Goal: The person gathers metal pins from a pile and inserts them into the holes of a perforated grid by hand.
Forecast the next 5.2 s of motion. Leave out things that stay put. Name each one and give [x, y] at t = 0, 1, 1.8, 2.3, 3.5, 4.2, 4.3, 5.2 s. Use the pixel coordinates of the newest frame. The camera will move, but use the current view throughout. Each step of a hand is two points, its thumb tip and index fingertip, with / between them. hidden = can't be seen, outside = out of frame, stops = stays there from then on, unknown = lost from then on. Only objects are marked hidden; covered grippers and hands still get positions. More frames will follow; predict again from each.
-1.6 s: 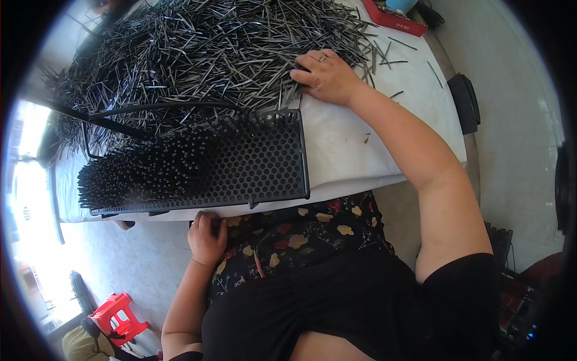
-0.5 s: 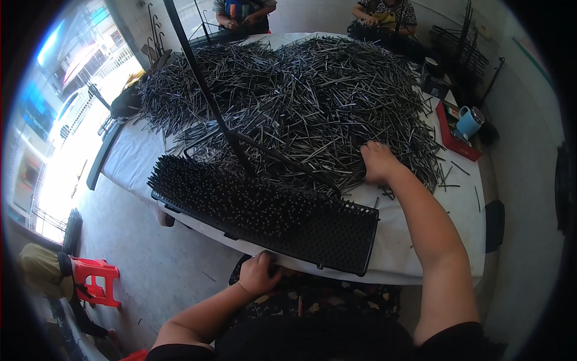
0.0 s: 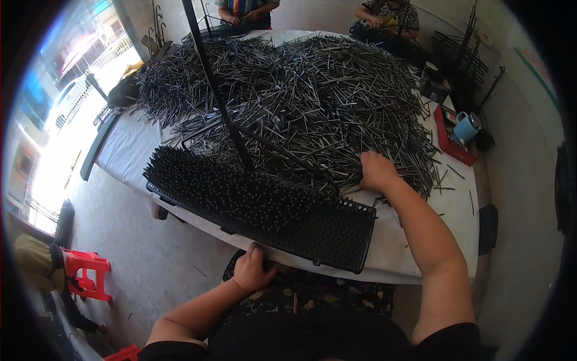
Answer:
bundle of dark metal pins: [365, 161] [399, 82] [388, 121] [407, 192] [420, 196] [417, 206] [410, 192] [414, 214]
left hand: [275, 265]/[265, 251] [271, 264]/[263, 249] [269, 263]/[260, 246] [269, 262]/[260, 245] [364, 318]/[368, 306] [340, 353]/[348, 354] [314, 333]/[318, 334] [310, 281]/[312, 259]
right hand: [366, 176]/[365, 161] [385, 84]/[389, 69] [396, 139]/[391, 111] [399, 186]/[414, 176] [402, 194]/[416, 188] [401, 202]/[417, 196] [403, 202]/[419, 189] [408, 208]/[425, 195]

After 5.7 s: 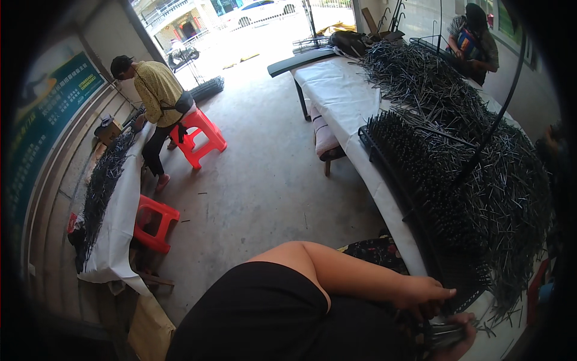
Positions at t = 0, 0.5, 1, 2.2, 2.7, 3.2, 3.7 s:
bundle of dark metal pins: [444, 334] [442, 301] hidden [429, 282] [431, 283] [430, 284] [428, 277]
left hand: [451, 297]/[441, 302] [422, 325]/[434, 315] [417, 330]/[428, 325] [419, 303]/[426, 299] [420, 303]/[425, 299] [420, 305]/[426, 299] [422, 298]/[425, 293]
right hand: [471, 322]/[467, 324] [440, 299]/[464, 279] [428, 303]/[431, 289] [441, 299]/[450, 285] [439, 298]/[449, 285] [438, 296]/[449, 283] [466, 296]/[470, 289]

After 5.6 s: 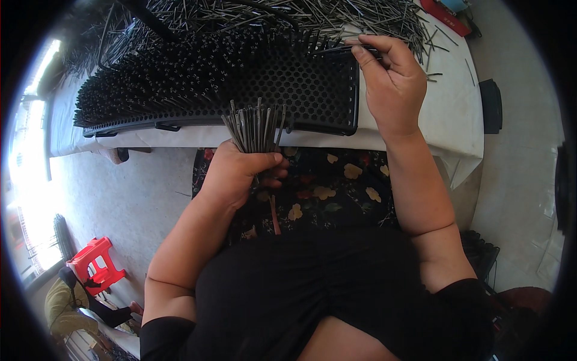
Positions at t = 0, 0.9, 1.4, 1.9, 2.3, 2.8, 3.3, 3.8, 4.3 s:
small bunch of metal pins: [350, 49] [351, 48] [348, 50] [332, 50] hidden hidden hidden hidden hidden
small bunch of metal pins: hidden hidden hidden hidden hidden hidden hidden [316, 122] [380, 48]
left hand: [276, 156]/[276, 150] [276, 153]/[278, 150] [276, 153]/[279, 150] [276, 153]/[277, 149] [276, 153]/[277, 150] [273, 155]/[273, 150] [278, 156]/[277, 151] [294, 153]/[296, 141] [285, 149]/[288, 145]
right hand: [360, 46]/[361, 39] [361, 49]/[361, 39] [360, 52]/[357, 40] [344, 52]/[338, 41] [321, 36]/[312, 18] [320, 31]/[308, 15] [339, 42]/[336, 28] [320, 116]/[312, 93] [382, 43]/[382, 29]

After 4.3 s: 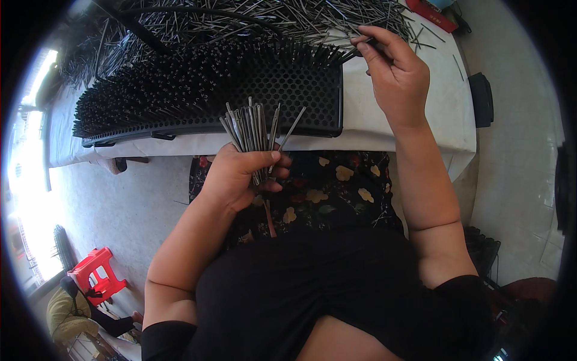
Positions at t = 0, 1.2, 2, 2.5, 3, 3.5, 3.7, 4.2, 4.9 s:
bundle of dark metal pins: [252, 134] [252, 137] [251, 142] [240, 139] [250, 138] [244, 134] [244, 133] [244, 134] [261, 132]
small bunch of metal pins: [359, 49] [347, 49] [258, 38] hidden hidden hidden hidden hidden hidden
small bunch of metal pins: hidden hidden hidden hidden [282, 131] [308, 52] [302, 57] hidden hidden
left hand: [274, 153]/[277, 149] [275, 158]/[278, 157] [275, 161]/[278, 160] [270, 155]/[273, 151] [275, 159]/[279, 149] [268, 155]/[271, 153] [268, 153]/[271, 152] [267, 155]/[269, 151] [280, 154]/[281, 148]
right hand: [361, 44]/[360, 31] [347, 39]/[341, 31] [256, 42]/[251, 26] [298, 75]/[293, 57] [282, 118]/[278, 102] [313, 51]/[317, 45] [310, 55]/[313, 50] [283, 48]/[272, 34] [305, 52]/[292, 41]

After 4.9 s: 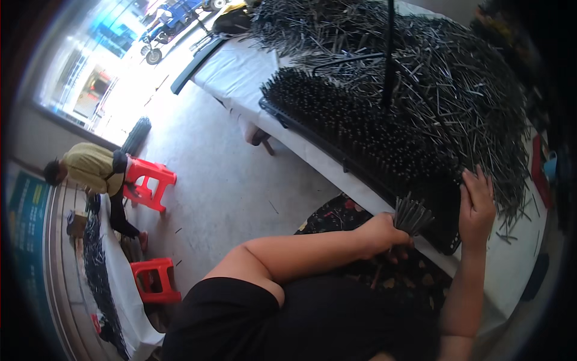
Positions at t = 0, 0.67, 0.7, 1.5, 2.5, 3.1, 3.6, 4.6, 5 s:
bundle of dark metal pins: [410, 218] [414, 218] [413, 218] [401, 208] stops
right hand: [469, 188]/[468, 176] [435, 230]/[441, 219] [432, 229]/[437, 218] [492, 209]/[498, 205] [490, 209]/[495, 204] [489, 203]/[492, 199] [489, 201]/[490, 195] [476, 185]/[473, 176] [473, 192]/[474, 180]

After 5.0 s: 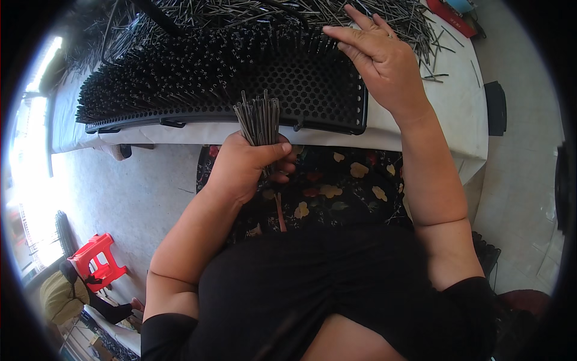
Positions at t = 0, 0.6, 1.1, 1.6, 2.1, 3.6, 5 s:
bundle of dark metal pins: [259, 123] [258, 127] [254, 124] [269, 131] [279, 138] [260, 128] [257, 124]
small bunch of metal pins: hidden hidden hidden hidden [317, 127] [323, 44] [329, 48]
left hand: [286, 145]/[286, 145] [284, 144]/[287, 138] [281, 142]/[281, 139] [289, 151]/[291, 146] [301, 155]/[305, 147] [282, 150]/[286, 143] [279, 143]/[285, 139]
right hand: [340, 46]/[331, 30] [350, 51]/[336, 34] [354, 58]/[356, 52] [365, 45]/[371, 39] [328, 117]/[329, 95] [330, 43]/[333, 32] [339, 45]/[337, 32]

